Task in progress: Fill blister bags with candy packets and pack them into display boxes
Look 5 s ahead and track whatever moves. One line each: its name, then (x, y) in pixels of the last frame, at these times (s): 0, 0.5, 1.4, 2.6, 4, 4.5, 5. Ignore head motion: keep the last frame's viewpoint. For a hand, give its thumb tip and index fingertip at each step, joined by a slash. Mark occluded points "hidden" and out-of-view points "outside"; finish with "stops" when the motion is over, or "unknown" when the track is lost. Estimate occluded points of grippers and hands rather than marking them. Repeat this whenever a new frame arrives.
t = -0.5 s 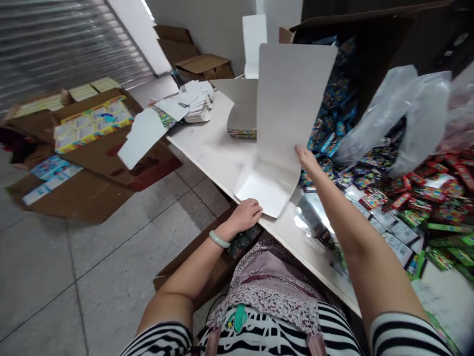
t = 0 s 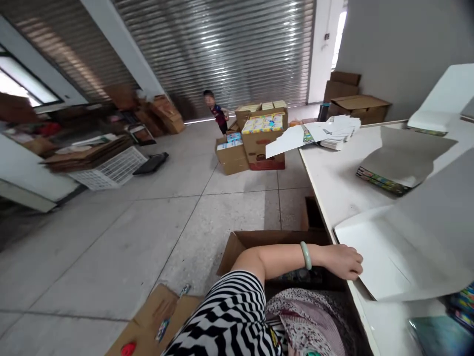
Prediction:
display box with green printed lid and white interior: (415, 242) (426, 250) (403, 262) stops
left hand: (360, 276)/(354, 277) (358, 272)/(358, 275) outside outside unknown

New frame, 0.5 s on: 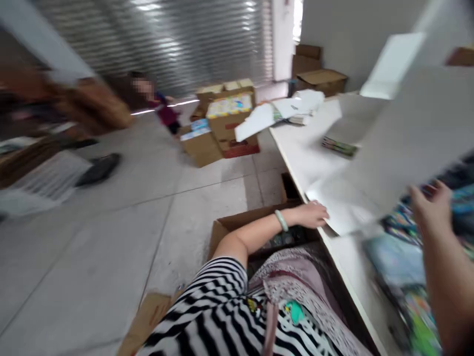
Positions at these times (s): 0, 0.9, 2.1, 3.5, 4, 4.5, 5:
display box with green printed lid and white interior: (363, 188) (349, 201) stops
blister bag with black and green printed card: hidden outside outside (448, 320) (412, 289) (416, 310) (457, 319)
left hand: (322, 221)/(323, 223) (391, 304)/(403, 282) (393, 291)/(395, 272) unknown
right hand: (408, 188)/(425, 179) outside (415, 307)/(450, 301) outside (466, 289)/outside (466, 311)/outside outside/(459, 321)

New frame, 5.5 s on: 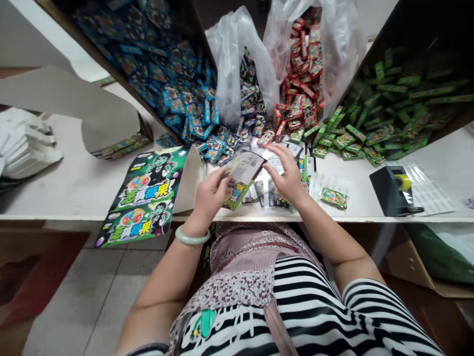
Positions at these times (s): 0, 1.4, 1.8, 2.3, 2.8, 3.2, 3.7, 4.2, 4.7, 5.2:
blister bag with black and green printed card: (241, 178) (258, 221) (258, 220) (252, 225) (247, 224) (249, 225) (255, 219) (258, 215) (259, 216) (252, 218)
left hand: (231, 178)/(233, 171) (247, 195)/(248, 190) (245, 189)/(242, 184) (244, 189)/(240, 192) (234, 199)/(238, 199) (239, 203)/(241, 203) (243, 196)/(242, 193) (248, 188)/(246, 185) (250, 190)/(246, 188) (245, 192)/(246, 192)
right hand: (258, 168)/(257, 158) (269, 190)/(273, 193) (266, 190)/(266, 186) (252, 191)/(261, 190) (254, 196)/(258, 195) (261, 199)/(259, 199) (277, 192)/(273, 184) (337, 176)/(338, 177) (335, 176)/(340, 179) (242, 187)/(256, 186)

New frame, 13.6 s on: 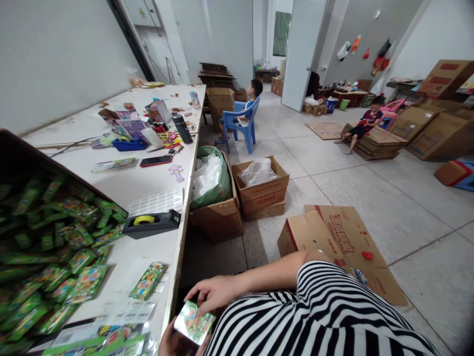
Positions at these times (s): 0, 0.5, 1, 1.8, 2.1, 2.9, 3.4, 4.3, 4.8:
green candy packet: (194, 322) (195, 328) (194, 321) outside outside outside outside hidden hidden
right hand: (197, 328)/(184, 304) (195, 333)/(184, 310) (200, 326)/(179, 302) outside outside outside outside outside outside

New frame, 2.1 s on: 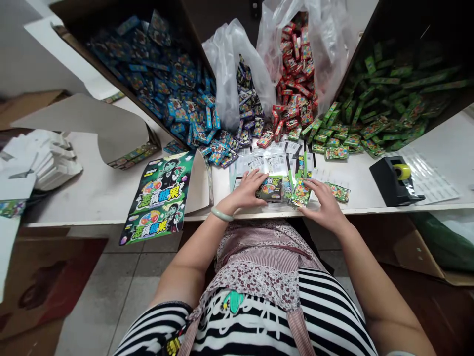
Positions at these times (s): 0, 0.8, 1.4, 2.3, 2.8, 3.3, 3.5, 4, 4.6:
blister bag with black and green printed card: (273, 188) (272, 190) (252, 186) (247, 185) (249, 184) (253, 181) (258, 184) (256, 185) (259, 181)
green candy packet: (301, 193) (291, 190) (274, 183) hidden hidden hidden hidden hidden hidden
red candy packet: (266, 139) (266, 139) (266, 139) (265, 139) (280, 166) (272, 174) (275, 177) (272, 178) hidden
left hand: (266, 204)/(269, 174) (270, 211)/(265, 176) (257, 205)/(246, 174) (254, 201)/(241, 173) (256, 199)/(244, 172) (257, 200)/(247, 170) (260, 203)/(253, 171) (261, 203)/(253, 172) (265, 200)/(254, 170)
right hand: (300, 206)/(302, 182) (294, 201)/(284, 185) (264, 193)/(263, 178) (264, 135)/(269, 130) (282, 177)/(279, 165) (277, 187)/(265, 171) (279, 189)/(266, 175) (278, 190)/(265, 175) (271, 172)/(267, 166)

